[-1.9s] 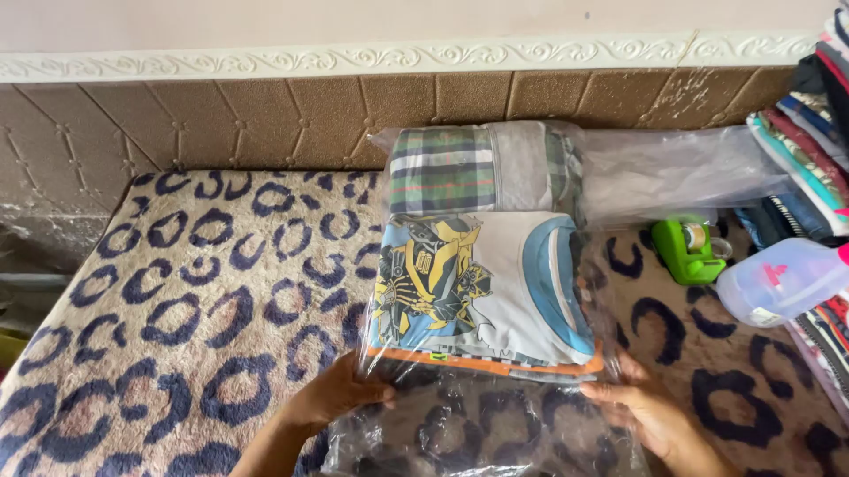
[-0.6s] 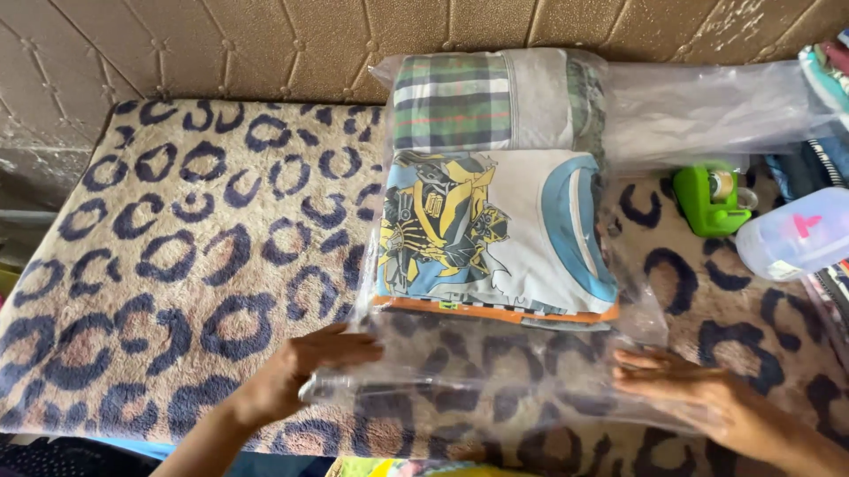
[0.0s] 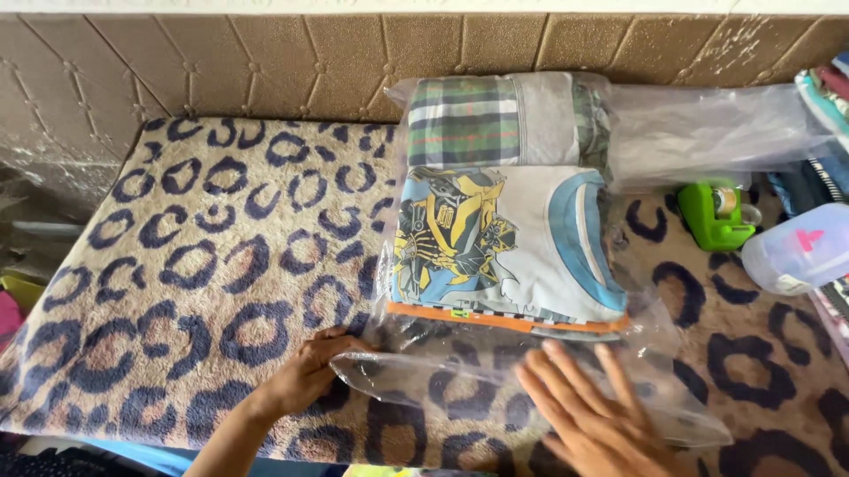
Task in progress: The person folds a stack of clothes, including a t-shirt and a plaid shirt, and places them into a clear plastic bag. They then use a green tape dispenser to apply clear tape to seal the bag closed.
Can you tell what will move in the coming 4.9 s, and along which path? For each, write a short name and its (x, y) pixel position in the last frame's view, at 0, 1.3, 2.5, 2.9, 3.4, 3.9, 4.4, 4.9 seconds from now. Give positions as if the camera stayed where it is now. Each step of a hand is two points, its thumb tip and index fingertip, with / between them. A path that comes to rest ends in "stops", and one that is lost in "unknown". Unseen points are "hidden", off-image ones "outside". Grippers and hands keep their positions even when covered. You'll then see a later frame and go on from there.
clear plastic bag of folded clothes: (511, 228) (508, 219) (505, 216) (499, 212) (509, 212) (503, 207) (505, 207) (512, 202)
left hand: (348, 356)/(373, 357) (454, 336)/(472, 339) (332, 326)/(347, 305) (483, 335)/(475, 340) (477, 337)/(481, 343) (487, 334)/(487, 336) (486, 334)/(470, 338) (352, 318)/(356, 305)
right hand: (550, 444)/(528, 370) (648, 366)/(627, 350) (534, 341)/(508, 335) (524, 335)/(527, 355) unknown

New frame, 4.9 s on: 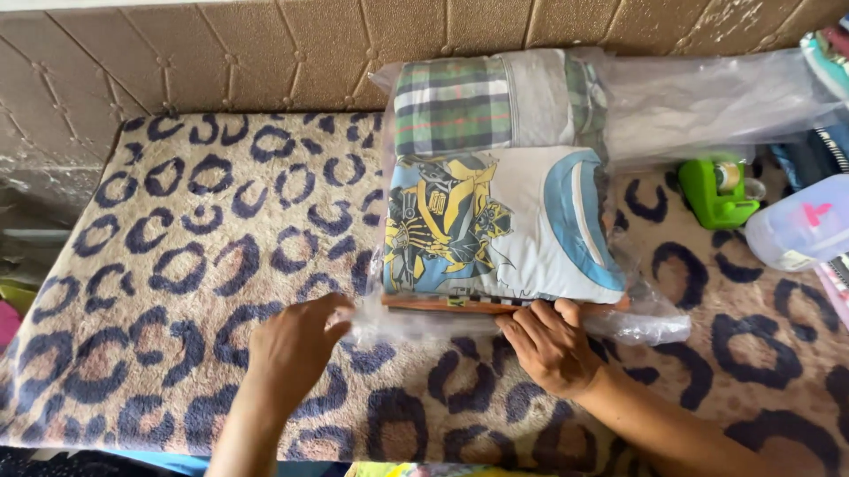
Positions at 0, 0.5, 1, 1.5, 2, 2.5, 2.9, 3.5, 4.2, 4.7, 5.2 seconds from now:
clear plastic bag of folded clothes: (504, 192) (503, 199) (500, 198) (501, 206) (503, 209) (501, 204) (503, 203) (501, 205) (499, 197) (502, 198) (501, 191)
left hand: (345, 321)/(348, 308) (474, 327)/(484, 328) (476, 344)/(474, 344) (418, 375)/(457, 353) (417, 379)/(451, 372) (375, 360)/(366, 377) (375, 355)/(384, 372) (385, 355)/(395, 370) (459, 368)/(465, 328) (470, 328)/(483, 327) (474, 330)/(480, 326)
right hand: (510, 316)/(503, 320) (511, 331)/(512, 332) (605, 347)/(614, 346) (676, 394)/(687, 410) (688, 425)/(680, 433) (679, 355)/(669, 373) (690, 364)/(673, 367) (536, 416)/(506, 397) (528, 353)/(507, 332) (543, 343)/(518, 341) (666, 347)/(652, 331)

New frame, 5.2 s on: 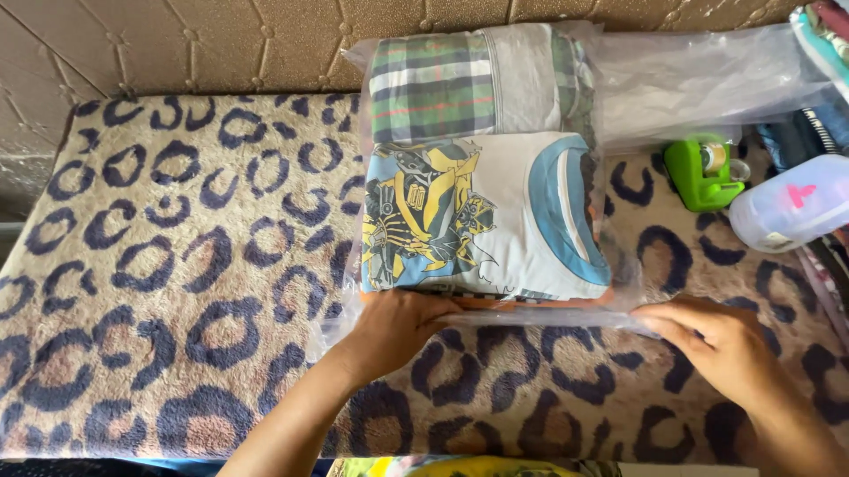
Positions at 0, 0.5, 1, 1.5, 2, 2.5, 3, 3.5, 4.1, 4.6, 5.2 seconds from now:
left hand: (458, 317)/(464, 312) (459, 302)/(453, 320) (468, 316)/(471, 309) (299, 303)/(302, 293) (467, 317)/(464, 324) (470, 320)/(459, 330) (453, 320)/(460, 304) (444, 314)/(448, 317) (443, 312)/(452, 320) (398, 328)/(423, 313) (456, 331)/(436, 272)
right hand: (650, 330)/(637, 314) (524, 360)/(507, 343) (502, 323)/(491, 310) (503, 306)/(489, 306) (511, 312)/(515, 342) (481, 325)/(497, 335) (504, 324)/(516, 314) (485, 324)/(516, 318) (490, 313)/(519, 314) stops

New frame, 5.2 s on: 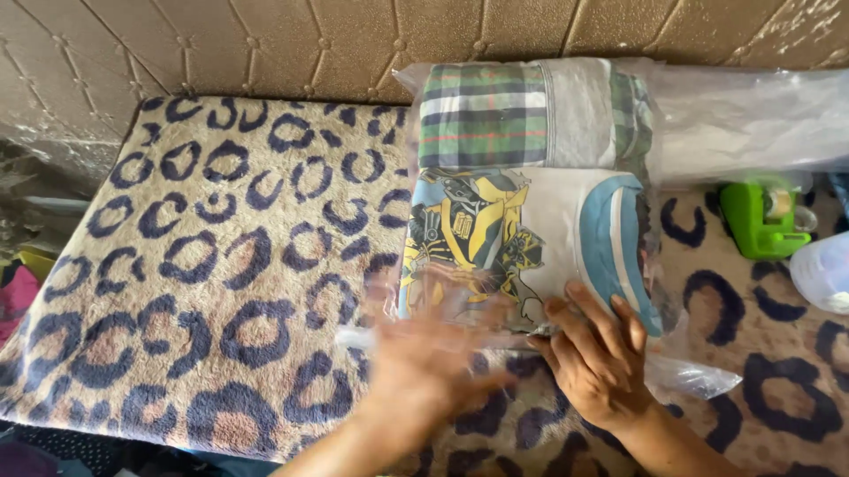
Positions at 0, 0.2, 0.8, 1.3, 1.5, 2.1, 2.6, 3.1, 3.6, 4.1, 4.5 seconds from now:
clear plastic bag of folded clothes: (533, 205) (533, 207) (499, 198) (526, 197) (524, 197) (521, 196) (528, 203) (536, 202) (529, 203) (515, 199) (531, 203)
left hand: (492, 359)/(479, 298) (538, 342)/(572, 296) (522, 317)/(546, 294) (540, 327)/(559, 291) (534, 313)/(561, 289) (535, 328)/(561, 287) (534, 316)/(563, 286) (533, 319)/(556, 289) (537, 322)/(568, 289) (525, 320)/(559, 294) (526, 331)/(542, 316)
right hand: (532, 339)/(559, 344) (544, 338)/(556, 342) (564, 274)/(542, 235) (501, 120)/(490, 77) (489, 106)/(481, 75) (482, 73)/(488, 62) (487, 63)/(500, 67) (491, 57)/(500, 45) (487, 67)/(489, 52) (533, 373)/(559, 342) (547, 332)/(570, 339)

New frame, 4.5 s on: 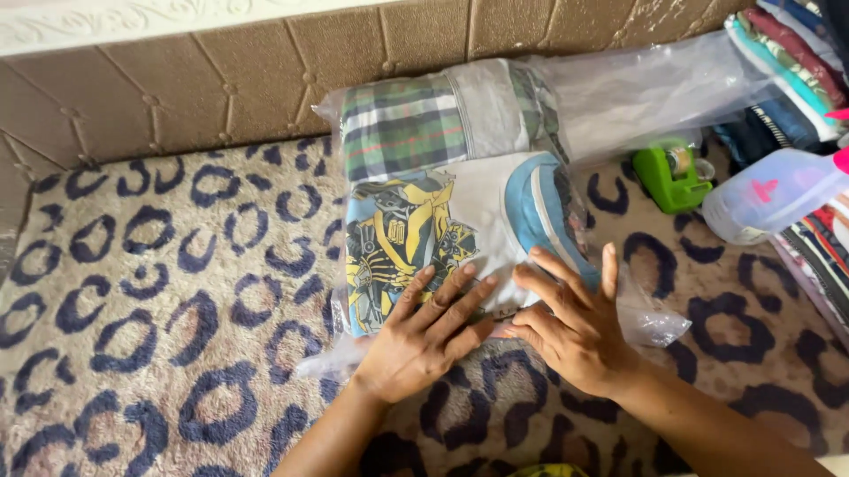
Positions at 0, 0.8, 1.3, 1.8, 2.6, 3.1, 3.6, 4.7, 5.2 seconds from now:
green tape dispenser: (671, 176) (671, 176) (670, 176) (663, 236) (549, 434) (550, 435) (548, 436) (554, 434) (565, 429)
left hand: (483, 330)/(493, 311) (499, 328)/(521, 313) (502, 328)/(523, 317) (489, 337)/(517, 322) outside/(526, 414) (544, 475)/(545, 427) (541, 476)/(535, 426) (533, 465)/(573, 430) (555, 456)/(600, 426)
right hand: (503, 325)/(526, 326) (512, 322)/(535, 328) (669, 200)/(726, 153) (681, 291)/(754, 228) (593, 461)/(588, 404) (588, 434)/(579, 414) (572, 438)/(574, 433) (633, 427)/(638, 442) (644, 416)/(648, 435)

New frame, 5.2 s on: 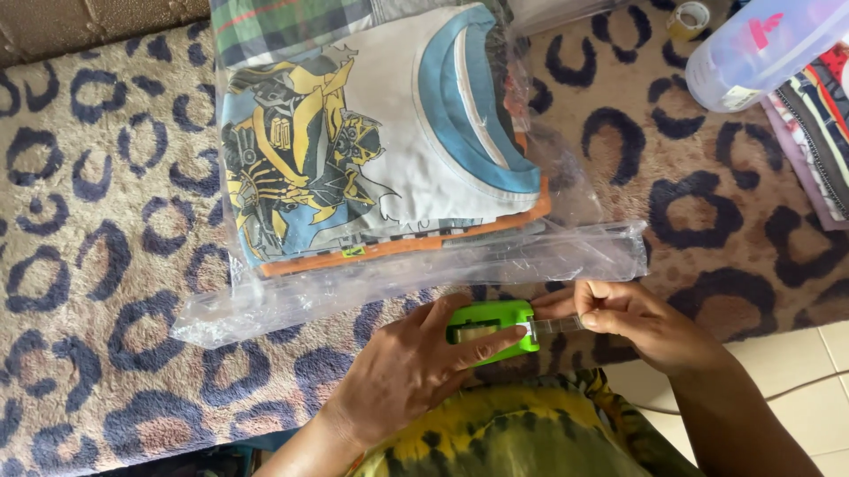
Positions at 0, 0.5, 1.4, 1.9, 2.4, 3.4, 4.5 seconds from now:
strip of clear tape: (558, 323) (554, 325) (571, 318) (453, 244) hidden hidden hidden
left hand: (482, 357)/(521, 326) (459, 359)/(534, 322) (400, 292)/(391, 245) (375, 272)/(391, 270) (377, 255)/(379, 261) (296, 304)/(312, 284) (372, 251)/(357, 244)
right hand: (580, 312)/(584, 329) (574, 317)/(586, 333) (583, 349)/(571, 302) (487, 259)/(458, 228) (541, 245)/(533, 197) (439, 268)/(405, 241) (428, 246)/(409, 241)

